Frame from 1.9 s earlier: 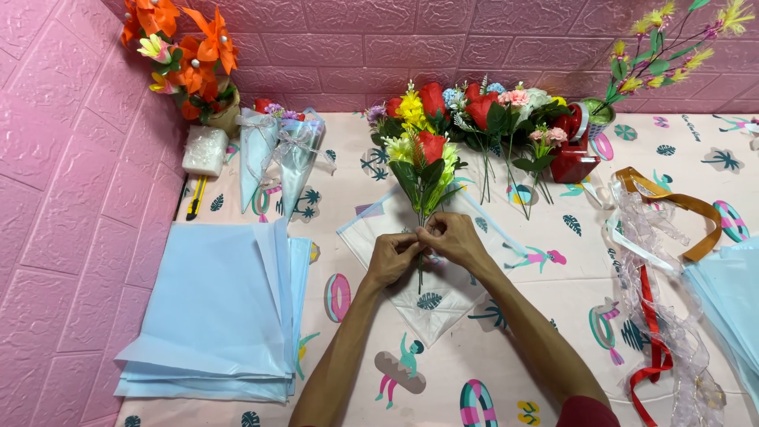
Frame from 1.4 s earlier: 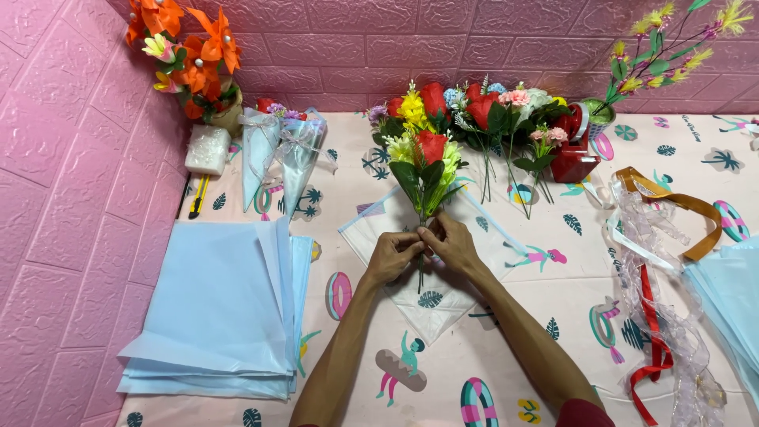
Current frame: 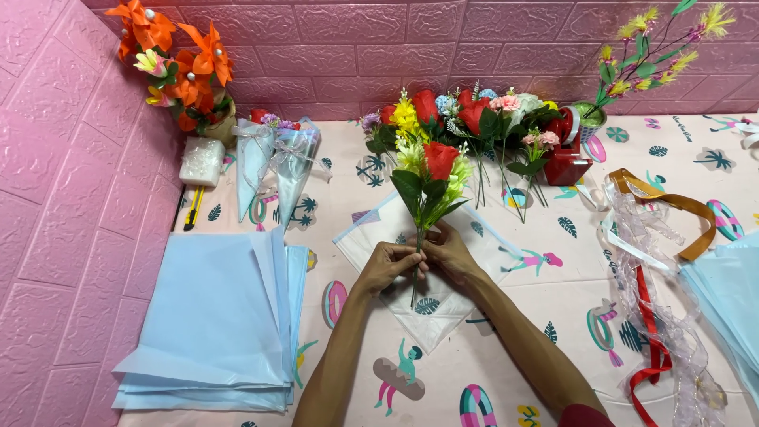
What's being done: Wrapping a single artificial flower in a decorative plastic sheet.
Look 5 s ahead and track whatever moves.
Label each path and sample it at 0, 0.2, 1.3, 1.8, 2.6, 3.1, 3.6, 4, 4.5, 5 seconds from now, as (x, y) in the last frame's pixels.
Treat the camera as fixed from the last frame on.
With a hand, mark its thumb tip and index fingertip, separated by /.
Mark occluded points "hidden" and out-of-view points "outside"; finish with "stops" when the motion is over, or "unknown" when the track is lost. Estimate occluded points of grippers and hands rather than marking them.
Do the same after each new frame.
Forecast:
red rose sprig with leaves and pale green blossoms: (426, 199) (414, 197) (411, 190) (410, 191) (420, 190) (408, 202) (401, 200) (470, 162) (424, 204) (417, 205)
translucent wrapping sheet with blue edge: (423, 261) (423, 261) (423, 261) (423, 261) (423, 261) (423, 261) (423, 261) (410, 251) (421, 255) (419, 256)
left hand: (422, 256)/(428, 252) (424, 252)/(428, 251) (417, 246)/(423, 242) (419, 247)/(425, 243) (423, 249)/(430, 244) (411, 238)/(412, 235) (405, 232)/(406, 226) (409, 259)/(400, 231) (417, 260)/(411, 234) (408, 253)/(405, 237)
right hand: (414, 240)/(417, 221) (416, 232)/(408, 238) (416, 236)/(411, 234) (412, 243)/(411, 238) (414, 241)/(418, 241) (412, 253)/(415, 252) (410, 251)/(412, 251) (459, 216)/(459, 216) (426, 256)/(425, 256) (418, 262)/(417, 257)

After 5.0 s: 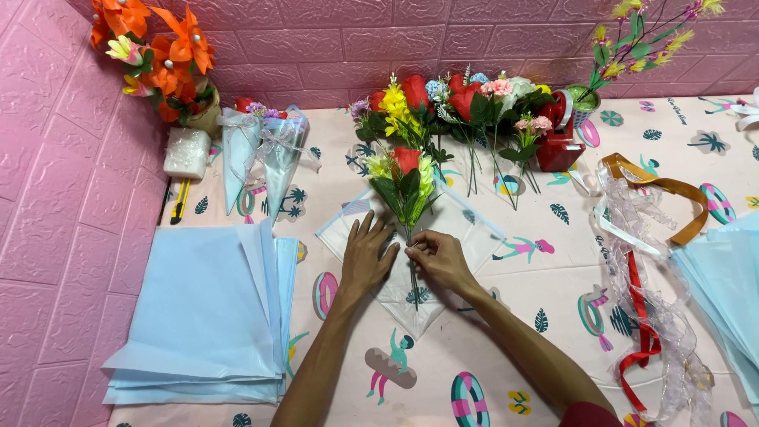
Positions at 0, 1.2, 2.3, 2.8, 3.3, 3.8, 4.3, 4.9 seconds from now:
left hand: (399, 244)/(396, 228) (409, 249)/(411, 229) (416, 272)/(412, 229) stops

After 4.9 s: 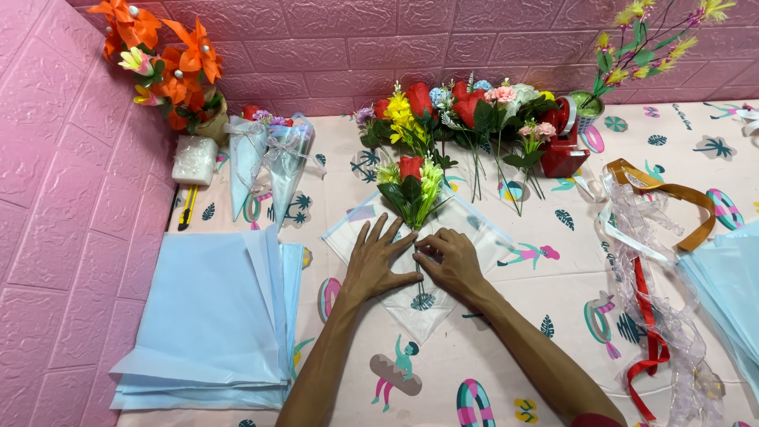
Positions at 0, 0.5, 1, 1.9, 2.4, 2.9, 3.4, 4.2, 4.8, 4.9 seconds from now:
piece of clear tape: hidden hidden hidden hidden (581, 151) (587, 167) (477, 232) (413, 233) hidden hidden
right hand: (415, 254)/(418, 246) (412, 255)/(416, 246) (413, 253)/(415, 245) (585, 154)/(587, 148) (589, 143)/(589, 155) (590, 173)/(588, 178) (479, 220)/(475, 217) (418, 255)/(410, 233) (409, 252)/(424, 236) (409, 253)/(431, 238)

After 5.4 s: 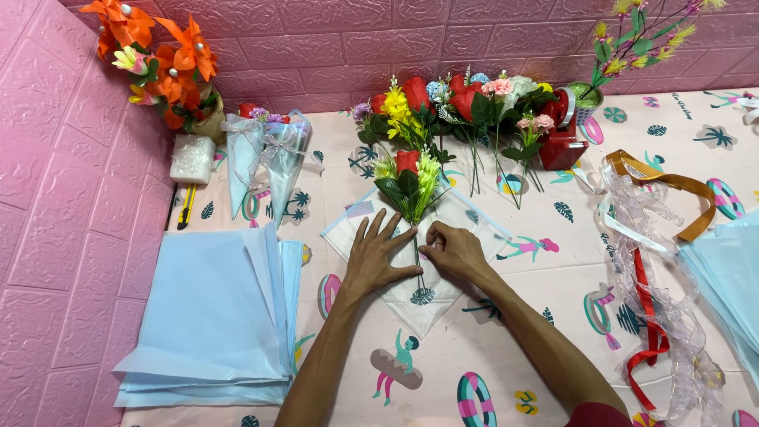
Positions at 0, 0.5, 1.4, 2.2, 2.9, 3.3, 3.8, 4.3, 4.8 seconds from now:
right hand: (422, 250)/(431, 243) (421, 252)/(428, 246) (416, 253)/(425, 251) (413, 252)/(425, 251) (402, 249)/(426, 251) (413, 248)/(427, 252) (411, 254)/(425, 257) (413, 249)/(426, 256) (421, 251)/(428, 253)

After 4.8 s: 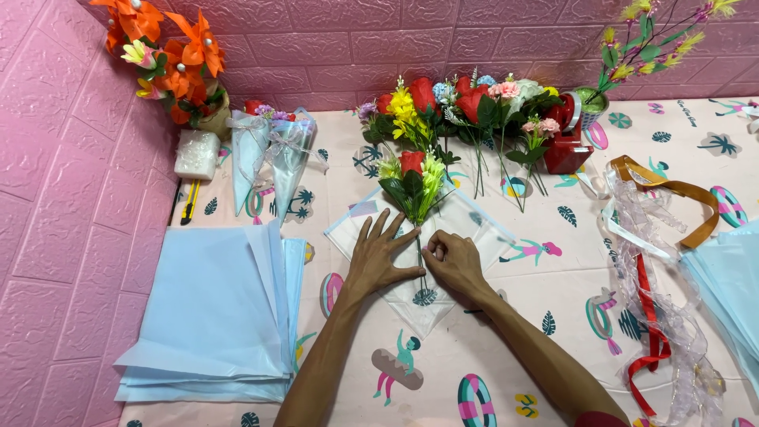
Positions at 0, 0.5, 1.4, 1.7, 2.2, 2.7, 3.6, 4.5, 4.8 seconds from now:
right hand: (424, 252)/(431, 254) (424, 253)/(430, 251) (425, 253)/(430, 250) (425, 257)/(430, 251) (437, 254)/(436, 245) (431, 261)/(430, 255) (426, 306)/(429, 305) (420, 305)/(427, 305) (423, 335)/(417, 314)

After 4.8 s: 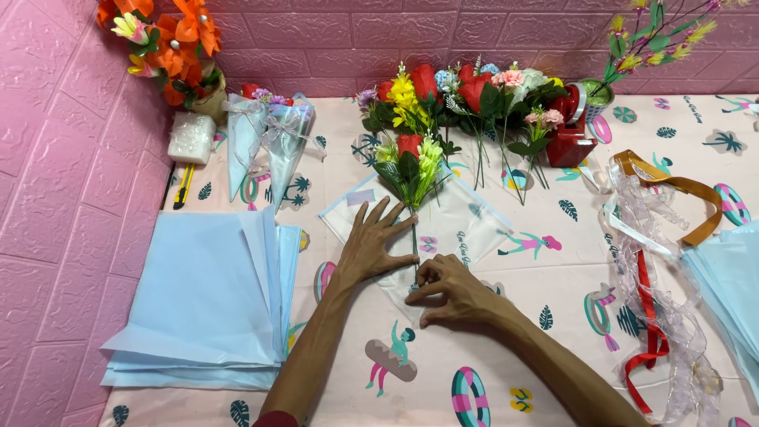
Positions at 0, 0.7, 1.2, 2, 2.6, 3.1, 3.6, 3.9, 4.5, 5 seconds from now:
left hand: (420, 261)/(418, 217) (420, 260)/(417, 217) (419, 261)/(416, 217) (407, 293)/(409, 272) (412, 273)/(402, 274) (406, 262)/(407, 240) (388, 284)/(379, 280) (388, 279)/(394, 260) (406, 260)/(407, 229) (416, 270)/(420, 232)
right hand: (417, 325)/(411, 304) (399, 310)/(409, 305) (407, 316)/(411, 297) (419, 271)/(420, 271) (424, 271)/(426, 268) (418, 262)/(419, 252) (421, 262)/(421, 250) (418, 262)/(419, 249) (419, 258)/(416, 254) (418, 262)/(415, 256)

